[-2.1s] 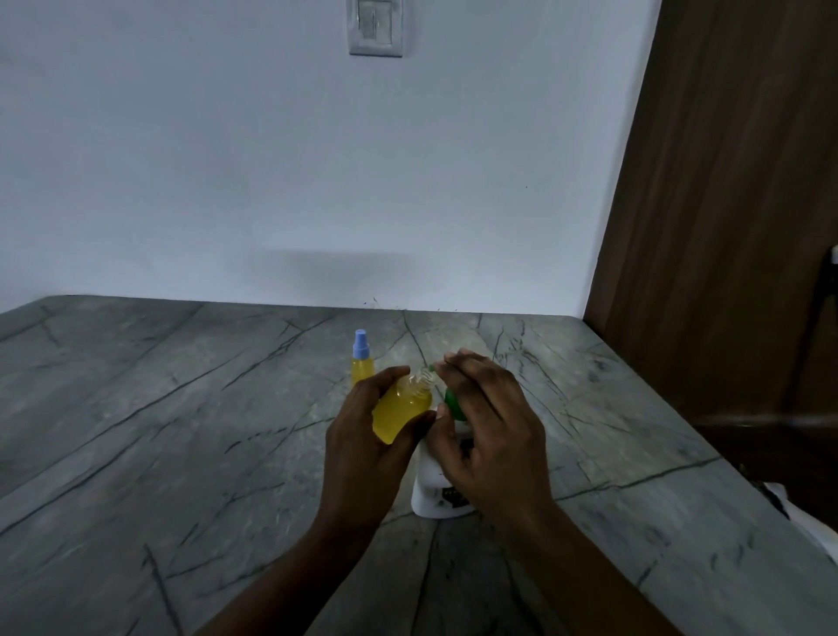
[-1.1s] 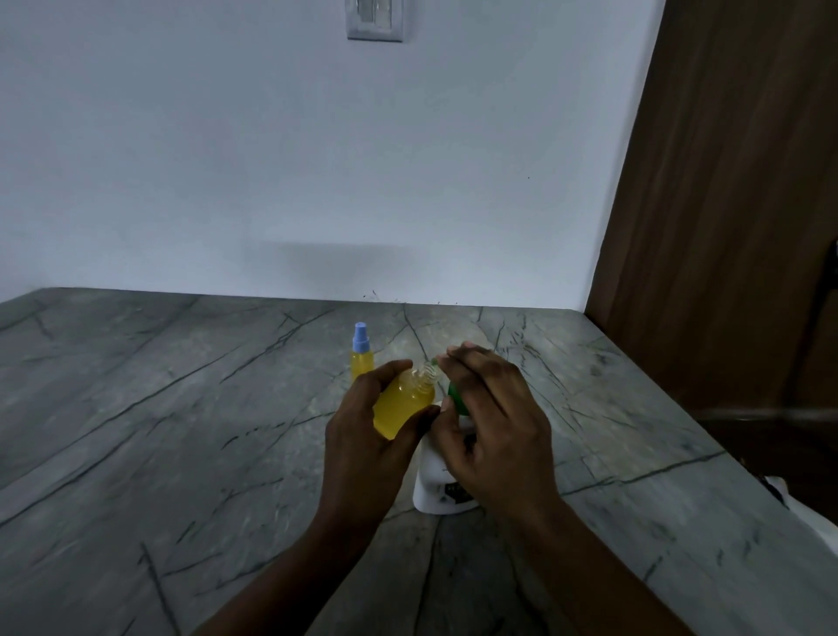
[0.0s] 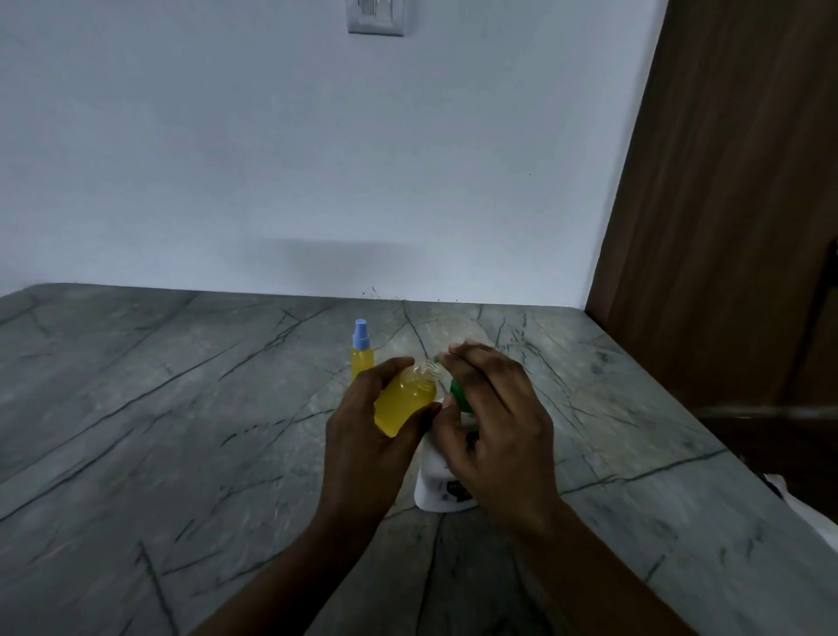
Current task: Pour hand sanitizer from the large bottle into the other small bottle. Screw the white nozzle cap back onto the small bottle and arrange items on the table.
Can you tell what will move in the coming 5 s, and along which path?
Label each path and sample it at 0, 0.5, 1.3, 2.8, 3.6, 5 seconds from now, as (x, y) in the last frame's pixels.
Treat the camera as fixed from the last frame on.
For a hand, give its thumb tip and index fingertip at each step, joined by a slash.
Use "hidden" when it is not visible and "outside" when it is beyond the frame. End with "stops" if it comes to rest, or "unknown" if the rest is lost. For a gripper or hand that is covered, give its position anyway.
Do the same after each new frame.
small clear bottle of yellow liquid: (402, 403) (403, 403) (404, 401) (402, 398) (396, 409) (377, 469)
white and green Dettol pump bottle: (446, 459) (447, 459) (448, 458) (450, 457) (450, 455) (465, 414)
left hand: (439, 403)/(415, 358) (443, 404)/(414, 357) (442, 406)/(415, 357) (436, 402)/(410, 365) (414, 405)/(403, 372) (394, 476)/(381, 430)
right hand: (449, 386)/(449, 349) (446, 388)/(448, 355) (452, 387)/(450, 349) (456, 384)/(451, 347) (454, 395)/(454, 333) (514, 427)/(520, 381)

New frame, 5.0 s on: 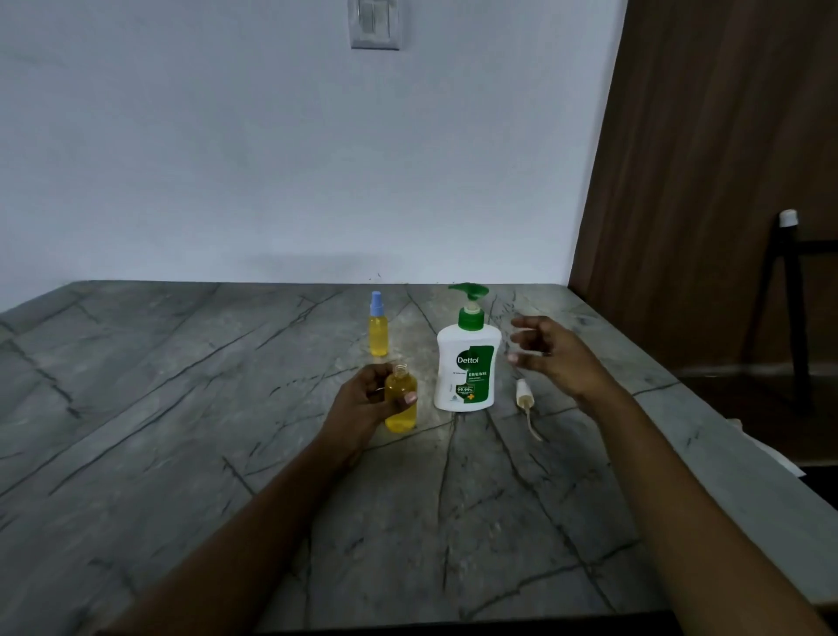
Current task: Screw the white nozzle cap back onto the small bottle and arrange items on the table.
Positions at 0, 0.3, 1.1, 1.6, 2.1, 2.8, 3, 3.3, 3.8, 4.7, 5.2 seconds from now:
white spray nozzle cap with tube: (525, 396) (522, 389) (547, 322) (455, 305) (420, 330) (396, 363) (396, 362) (394, 362) (398, 370) stops
right hand: (505, 363)/(509, 330) (495, 386)/(522, 379) (548, 330)/(537, 311) (442, 311)/(456, 294) (411, 342)/(420, 307) (402, 373)/(382, 363) (392, 374)/(392, 361) (392, 374)/(391, 362) (382, 373)/(403, 362) (369, 364)/(391, 352) (370, 371)/(414, 369)

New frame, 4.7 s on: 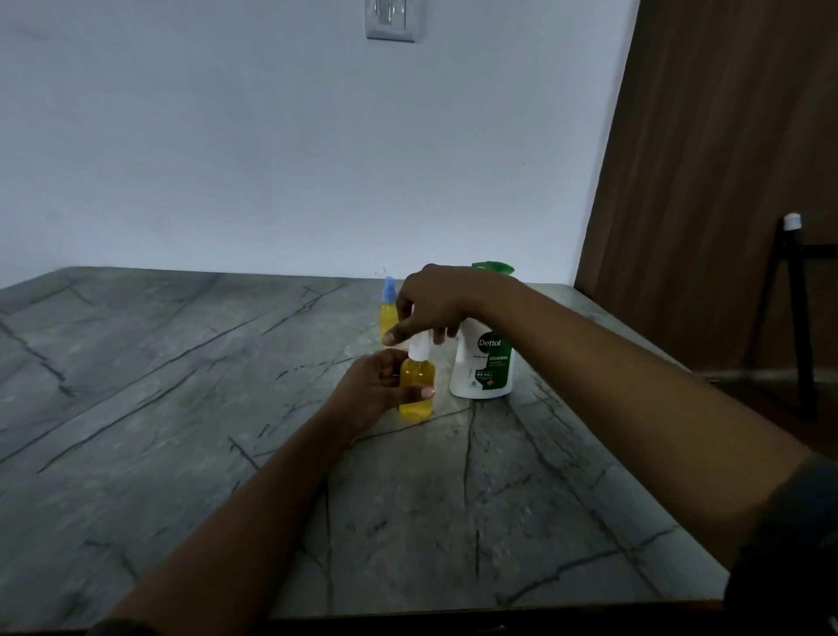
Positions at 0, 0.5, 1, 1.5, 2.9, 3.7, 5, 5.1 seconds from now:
small clear bottle of yellow liquid: (416, 391) (416, 390) (417, 390) (417, 391) (362, 369) (355, 364) (357, 330) (357, 330)
white spray nozzle cap with tube: (419, 344) (419, 349) (421, 352) (418, 343) (362, 324) (354, 320) (356, 292) (357, 292)
small spray bottle with blue cap: (389, 311) (389, 311) (389, 311) (389, 311) (389, 311) (397, 334) (381, 317) (380, 317)
left hand: (436, 390)/(424, 357) (433, 392)/(423, 359) (433, 393)/(424, 364) (433, 394)/(424, 363) (387, 359)/(364, 342) (369, 369)/(349, 341) (370, 342)/(350, 317) (371, 343)/(351, 320)
right hand: (389, 340)/(410, 331) (388, 348)/(434, 348) (405, 355)/(425, 349) (415, 353)/(412, 343) (397, 342)/(415, 310) (386, 351)/(395, 336) (373, 333)/(384, 323) (374, 334)/(386, 324)

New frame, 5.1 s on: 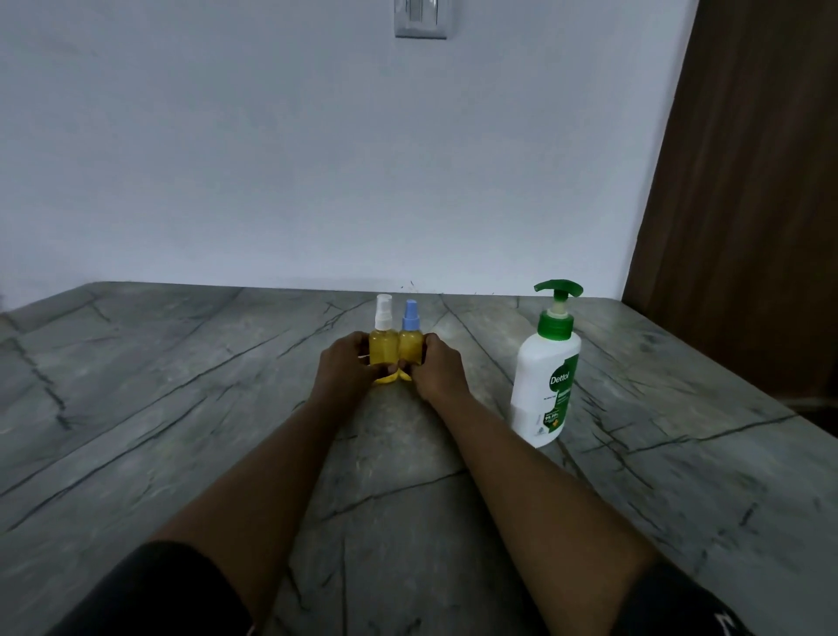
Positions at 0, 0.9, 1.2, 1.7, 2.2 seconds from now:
white and green Dettol pump bottle: (546, 378) (546, 378) (532, 379) (480, 344) (477, 335)
left hand: (399, 370)/(376, 343) (431, 438)/(395, 409) (432, 440)/(395, 407) stops
right hand: (403, 359)/(415, 347) (564, 428)/(577, 364) (519, 428)/(524, 384) (469, 383)/(481, 352) (467, 375)/(480, 343)

